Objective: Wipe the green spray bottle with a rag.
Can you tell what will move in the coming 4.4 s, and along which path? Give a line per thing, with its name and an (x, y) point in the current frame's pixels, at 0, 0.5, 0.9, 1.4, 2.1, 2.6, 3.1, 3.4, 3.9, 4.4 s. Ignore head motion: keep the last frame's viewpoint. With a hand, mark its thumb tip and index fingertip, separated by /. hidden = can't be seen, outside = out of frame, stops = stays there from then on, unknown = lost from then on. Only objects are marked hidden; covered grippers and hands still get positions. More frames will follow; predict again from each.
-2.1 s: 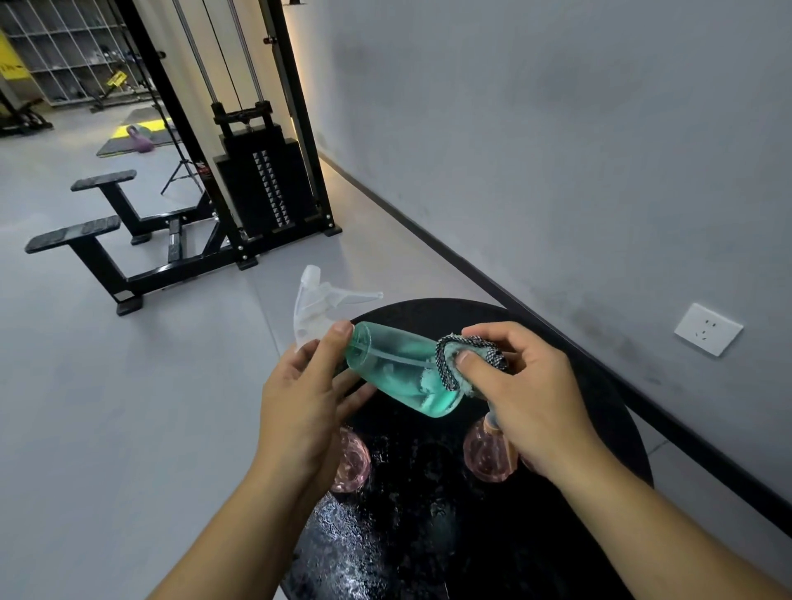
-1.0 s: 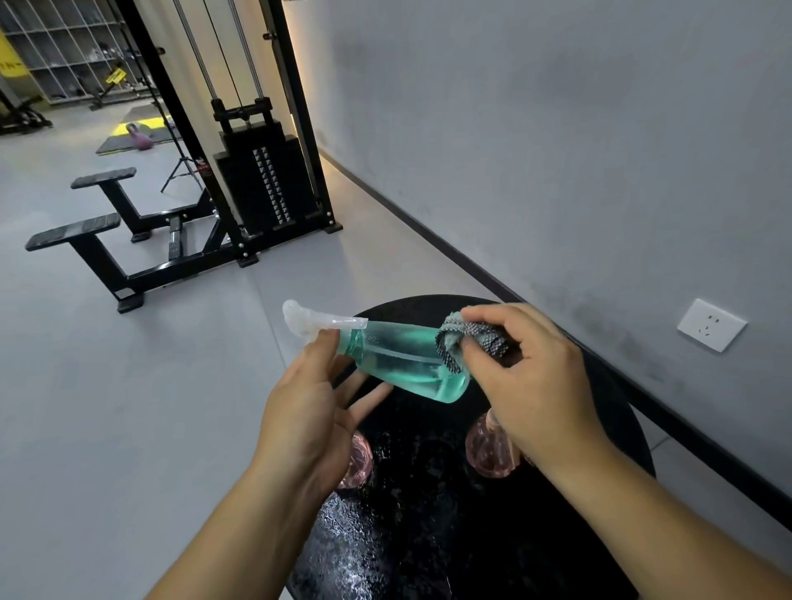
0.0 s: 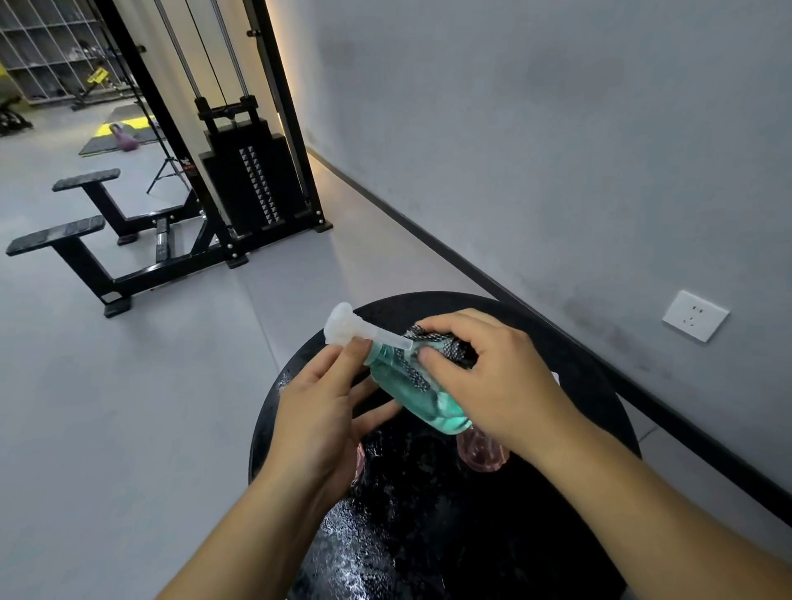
green spray bottle: (401, 376) (401, 377) (400, 374) (386, 362) (394, 359) (402, 363) (421, 387) (417, 375) (422, 378) (403, 363)
teal rag with black-and-white trim: (436, 354) (437, 356) (438, 357) (461, 365) (454, 361) (475, 359) (442, 352) (458, 349) (453, 348) (459, 351)
left hand: (369, 340)/(385, 341) (367, 335)/(383, 333) (366, 336)/(383, 335) (341, 329)/(358, 335) (350, 328)/(368, 329) (351, 331)/(371, 328) (389, 347)/(402, 339) (378, 339)/(393, 333) (385, 344)/(399, 335) (354, 329)/(372, 325)
right hand: (425, 348)/(417, 325) (431, 352)/(422, 332) (432, 355)/(421, 336) (449, 369)/(443, 352) (449, 361)/(438, 342) (467, 354)/(458, 336) (437, 348)/(432, 322) (450, 343)/(447, 315) (448, 341)/(445, 313) (457, 349)/(449, 324)

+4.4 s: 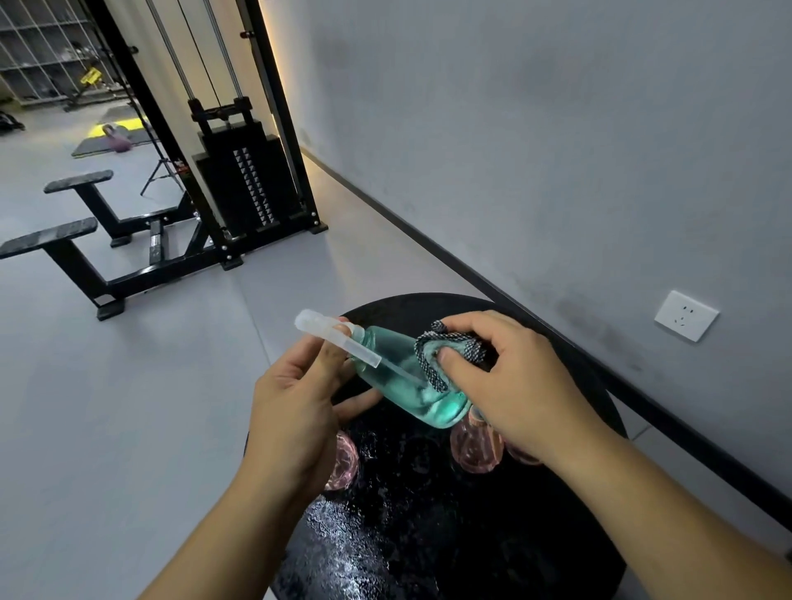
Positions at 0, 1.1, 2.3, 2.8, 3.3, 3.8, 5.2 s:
green spray bottle: (394, 366) (393, 356) (383, 359) (396, 374) (400, 380) (398, 367) (374, 352)
teal rag with black-and-white trim: (449, 354) (471, 350) (450, 357) (436, 353) (424, 356) (443, 348) (463, 359)
left hand: (344, 332)/(362, 328) (334, 358)/(350, 344) (322, 323)/(352, 320) (350, 332)/(382, 335) (356, 333)/(387, 333) (340, 329)/(372, 331) (299, 319)/(330, 319)
right hand: (447, 351)/(439, 326) (465, 341)/(466, 317) (443, 355)/(431, 330) (431, 346)/(423, 323) (421, 349)/(412, 325) (440, 342)/(433, 318) (456, 354)/(445, 334)

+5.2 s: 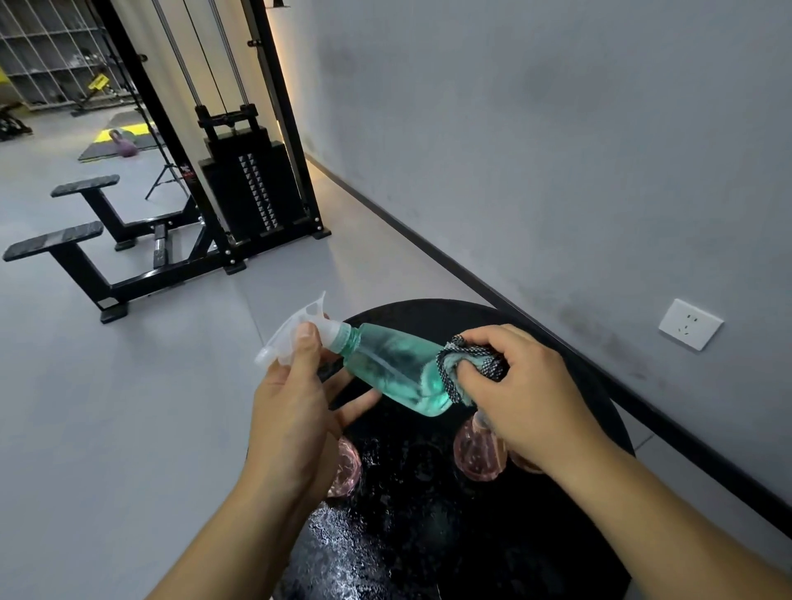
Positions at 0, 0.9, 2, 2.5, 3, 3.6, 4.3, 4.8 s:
green spray bottle: (380, 359) (412, 382) (382, 360) (386, 364) (364, 384) (358, 374) (369, 368) (376, 379)
teal rag with black-and-white trim: (469, 366) (461, 359) (466, 368) (469, 364) (449, 379) (442, 385) (453, 380) (418, 375)
left hand: (306, 325)/(336, 325) (360, 343)/(392, 339) (310, 325)/(337, 322) (306, 322)/(335, 324) (335, 344)/(320, 358) (323, 342)/(304, 345) (334, 324)/(336, 338) (361, 338)/(344, 345)
right hand: (461, 362)/(451, 341) (455, 353)/(448, 327) (457, 367)/(449, 345) (457, 357)/(461, 331) (435, 372)/(436, 348) (434, 384)/(429, 358) (443, 376)/(443, 344) (417, 385)/(405, 363)

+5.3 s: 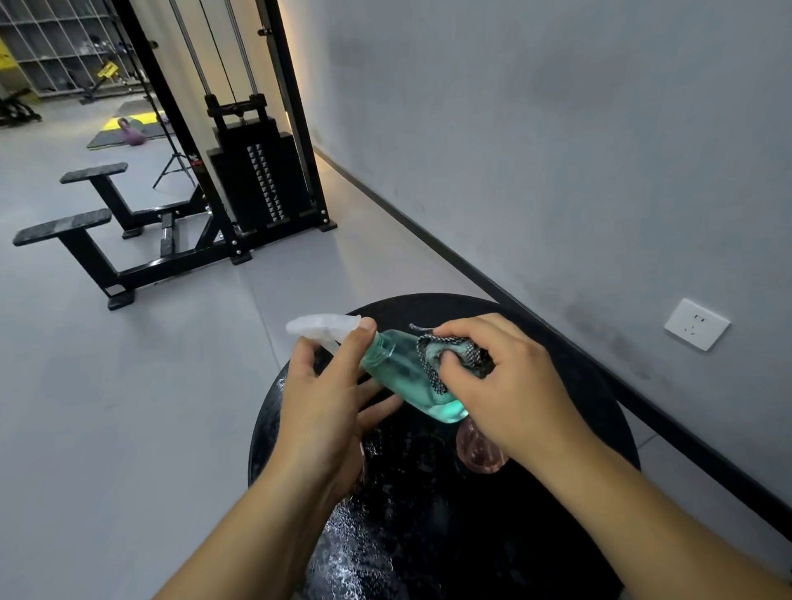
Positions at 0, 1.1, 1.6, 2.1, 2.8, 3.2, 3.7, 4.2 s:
green spray bottle: (396, 362) (412, 369) (412, 355) (393, 347) (410, 366) (419, 368) (414, 360) (405, 357)
teal rag with black-and-white trim: (450, 358) (453, 357) (475, 351) (476, 358) (446, 362) (458, 355) (467, 354) (465, 354)
left hand: (378, 326)/(364, 328) (403, 341)/(367, 295) (389, 340)/(359, 294) (358, 322)/(337, 316) (394, 338)/(369, 311) (399, 343)/(372, 302) (396, 338)/(363, 301) (373, 335)/(349, 304)
right hand: (447, 354)/(434, 334) (452, 348)/(435, 331) (474, 346)/(459, 329) (472, 354)/(460, 334) (445, 353)/(433, 329) (458, 348)/(441, 331) (466, 347)/(450, 329) (465, 352)/(448, 331)

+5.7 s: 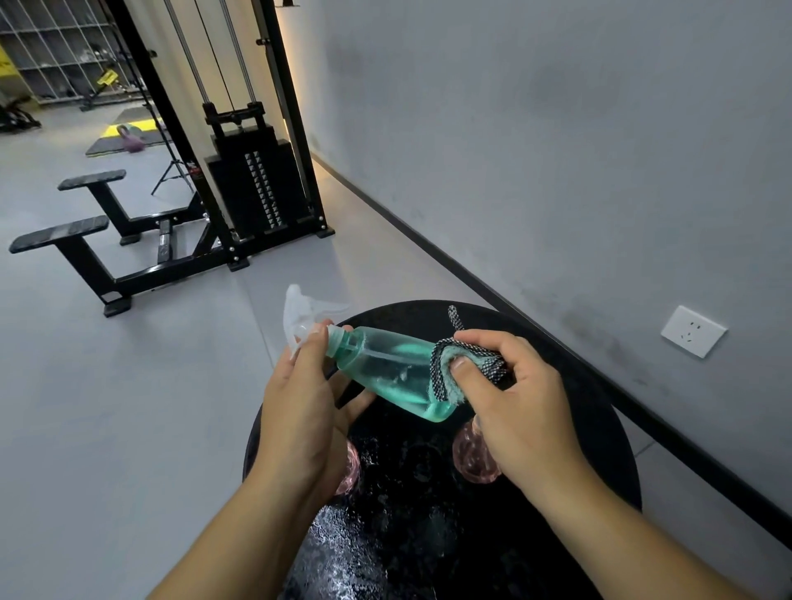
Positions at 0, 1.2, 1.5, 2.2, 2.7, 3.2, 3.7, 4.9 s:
green spray bottle: (376, 361) (402, 372) (415, 376) (407, 375) (411, 377) (412, 375) (392, 367) (428, 393)
teal rag with black-and-white trim: (464, 366) (454, 364) (460, 361) (446, 364) (458, 368) (487, 367) (479, 372) (460, 368)
left hand: (323, 324)/(341, 321) (365, 340)/(372, 324) (376, 348)/(386, 329) (373, 342)/(384, 330) (374, 342)/(381, 330) (365, 338)/(380, 327) (340, 331)/(358, 332) (406, 352)/(422, 346)
right hand: (457, 358)/(455, 336) (450, 357)/(437, 339) (459, 352)/(442, 341) (444, 356)/(432, 333) (458, 359)/(440, 344) (485, 360)/(470, 352) (478, 365)/(464, 356) (445, 360)/(452, 353)

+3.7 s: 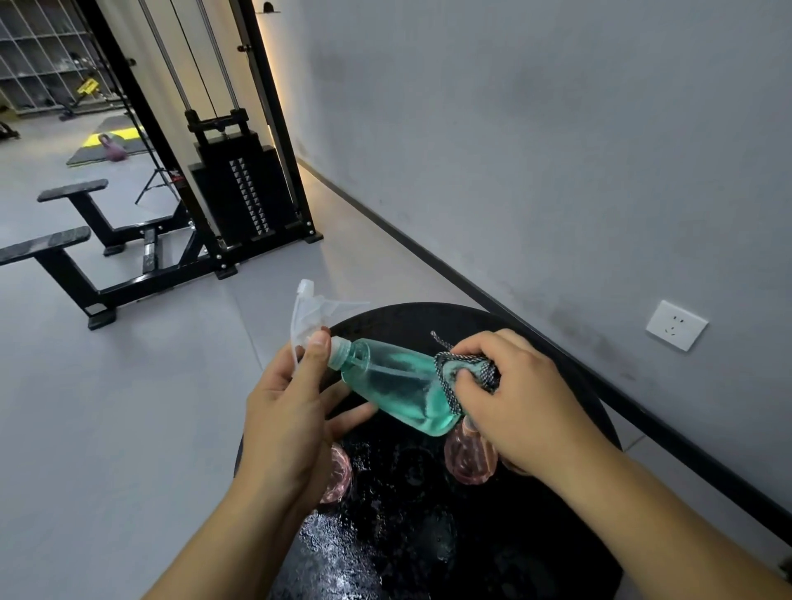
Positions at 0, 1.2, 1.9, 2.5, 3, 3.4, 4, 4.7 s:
green spray bottle: (377, 372) (413, 397) (394, 374) (389, 379) (387, 372) (370, 372) (354, 389) (363, 418)
teal rag with black-and-white trim: (464, 374) (445, 371) (470, 363) (447, 375) (458, 365) (444, 375) (428, 371) (440, 350)
left hand: (323, 338)/(342, 338) (390, 357)/(407, 350) (340, 337)/(360, 332) (336, 339)/(359, 339) (342, 335)/(352, 339) (406, 396)/(360, 328) (366, 389)/(365, 364) (384, 453)/(372, 366)
right hand: (463, 367)/(449, 359) (430, 364)/(436, 356) (465, 355)/(454, 343) (446, 369)/(432, 354) (448, 355)/(446, 340) (437, 369)/(429, 352) (441, 393)/(418, 364) (446, 369)/(435, 340)

